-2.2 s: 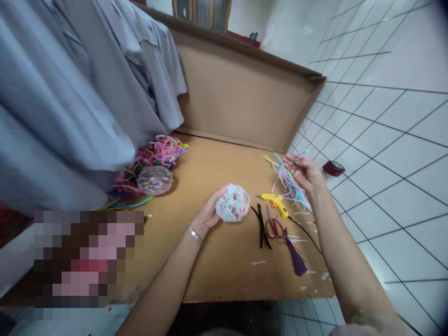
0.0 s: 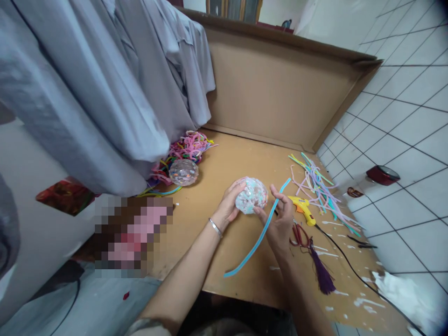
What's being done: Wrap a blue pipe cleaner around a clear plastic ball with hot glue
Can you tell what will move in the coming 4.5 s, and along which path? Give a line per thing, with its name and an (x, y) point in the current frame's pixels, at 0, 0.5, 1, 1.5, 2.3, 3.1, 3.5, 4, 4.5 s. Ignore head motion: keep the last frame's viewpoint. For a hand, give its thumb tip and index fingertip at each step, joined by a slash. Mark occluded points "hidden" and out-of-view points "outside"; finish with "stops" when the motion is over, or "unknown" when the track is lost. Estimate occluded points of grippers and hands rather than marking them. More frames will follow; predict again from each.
clear faceted plastic ball: (251, 196) (252, 200) (258, 190) (260, 197) (258, 202) (259, 202) (256, 199) (250, 195) (256, 203)
long blue pipe cleaner: (261, 238) (257, 240) (267, 235) (323, 229) (323, 232) (335, 238) (307, 233) (263, 252) (263, 257)
left hand: (245, 182)/(248, 180) (249, 191)/(253, 181) (240, 178)/(249, 176) (260, 204)/(254, 176) (264, 212)/(259, 187) (266, 215)/(260, 185) (263, 213)/(258, 184) (258, 209)/(250, 182) (258, 214)/(261, 193)
right hand: (257, 208)/(273, 197) (249, 219)/(267, 200) (269, 203)/(277, 196) (279, 188)/(271, 188) (274, 196)/(263, 195) (288, 192)/(276, 189) (282, 196)/(276, 194) (269, 198)/(264, 194) (264, 200)/(261, 201)

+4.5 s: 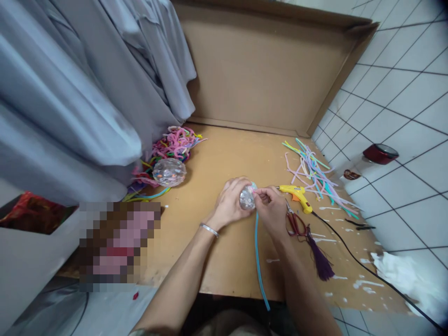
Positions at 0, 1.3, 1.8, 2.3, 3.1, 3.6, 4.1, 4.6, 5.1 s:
clear faceted plastic ball: (248, 197) (253, 204) (254, 205) (252, 204) (246, 197) (244, 199) stops
yellow hot glue gun: (298, 194) (298, 194) (298, 194) (298, 194) (295, 192) (299, 184) (279, 184) stops
left hand: (251, 208)/(253, 186) (258, 221)/(258, 192) (257, 222)/(259, 194) (258, 220)/(257, 192) (252, 212)/(246, 185) (247, 213)/(246, 186) (241, 214)/(245, 187) stops
right hand: (255, 193)/(253, 195) (259, 197)/(262, 191) unknown

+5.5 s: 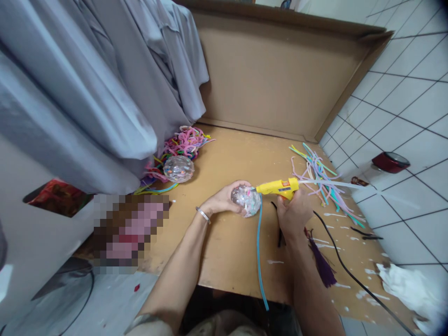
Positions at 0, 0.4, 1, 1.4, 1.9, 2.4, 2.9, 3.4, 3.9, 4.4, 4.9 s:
long blue pipe cleaner: (258, 252) (258, 252) (258, 252) (258, 252) (258, 252) (258, 252) (258, 252) (258, 252) (271, 260) (285, 264) (283, 250)
yellow hot glue gun: (280, 188) (280, 189) (280, 188) (283, 187) (280, 187) (280, 187) (287, 186) (299, 192) (301, 197) stops
right hand: (282, 195)/(287, 195) (283, 195)/(287, 195) (281, 196)/(288, 195) (280, 194)/(288, 192) (280, 195)/(286, 194) (281, 195)/(286, 195) (281, 191)/(291, 192) (300, 197)/(308, 196) (262, 200)/(262, 200) (262, 203)/(258, 205) (266, 201)/(263, 200)

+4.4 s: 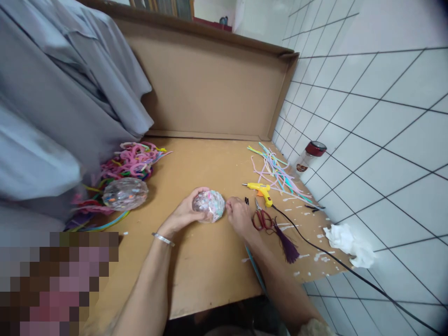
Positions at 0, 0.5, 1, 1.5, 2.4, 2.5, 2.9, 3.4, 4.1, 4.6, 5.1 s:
long blue pipe cleaner: (251, 257) (243, 245) (252, 229) (231, 251) (240, 249) (237, 251) (232, 250) (229, 252) (236, 250) stops
left hand: (212, 215)/(209, 192) (211, 215)/(209, 192) (210, 217)/(210, 191) (208, 216)/(211, 191) (210, 217)/(213, 192) (210, 217)/(213, 192) (210, 218)/(213, 191) (211, 218)/(213, 189) (211, 217)/(214, 190) (213, 217)/(217, 194) (213, 217)/(217, 193)
right hand: (229, 206)/(226, 208) (230, 203)/(228, 203) (236, 193)/(238, 192) (219, 210)/(213, 206) (220, 208)/(211, 204) stops

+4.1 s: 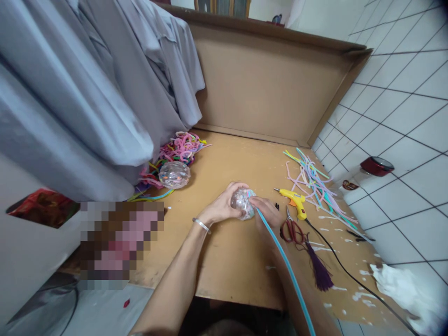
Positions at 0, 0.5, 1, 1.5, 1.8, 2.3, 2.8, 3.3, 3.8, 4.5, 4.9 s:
long blue pipe cleaner: (286, 259) (282, 260) (281, 260) (284, 259) (282, 258) (286, 258) (286, 255) (288, 257) (293, 255) (269, 166) (306, 193)
left hand: (243, 215)/(249, 189) (245, 215)/(252, 194) (245, 215)/(252, 193) (245, 215)/(252, 195) (246, 215)/(253, 195) (249, 227)/(252, 193) (247, 226)/(252, 192) (247, 217)/(251, 191) (247, 215)/(250, 189) (247, 204)/(238, 181) (246, 194)/(241, 184)
right hand: (256, 207)/(248, 201) (255, 207)/(248, 201) (255, 207)/(248, 200) (255, 207)/(248, 200) (254, 206)/(247, 200) (254, 205)/(247, 198) (253, 203)/(247, 197) (252, 202)/(246, 196) (252, 200)/(248, 194) (234, 213)/(252, 187) (234, 211)/(252, 189)

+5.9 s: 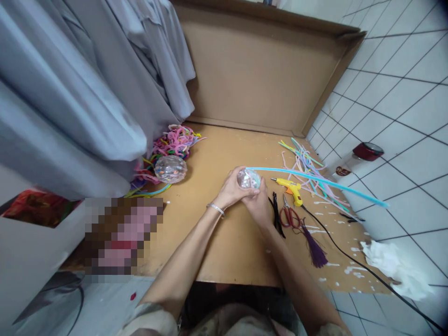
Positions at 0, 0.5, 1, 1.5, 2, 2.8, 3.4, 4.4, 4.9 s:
clear faceted plastic ball: (249, 181) (247, 183) (247, 183) (247, 187) (249, 191) (251, 192) (250, 190) (245, 188) (245, 186)
long blue pipe cleaner: (318, 179) (300, 203) (296, 216) (303, 221) (307, 232) (300, 227) (314, 223) (299, 220) (315, 179)
yellow hot glue gun: (292, 188) (292, 188) (292, 188) (292, 188) (292, 188) (292, 188) (292, 188) (290, 185) (286, 177)
left hand: (257, 192)/(246, 168) (254, 193)/(244, 171) (254, 194)/(245, 171) (252, 198)/(245, 174) (253, 203)/(251, 179) (254, 204)/(254, 181) (254, 203)/(253, 179) (252, 197)/(244, 175) (251, 194)/(241, 173)
right hand: (241, 193)/(256, 175) (241, 196)/(253, 180) (240, 198)/(253, 178) (256, 196)/(258, 180) (259, 188)/(258, 185) (258, 186)/(255, 185) (259, 188)/(255, 185) (285, 187)/(296, 190) (286, 181)/(294, 182)

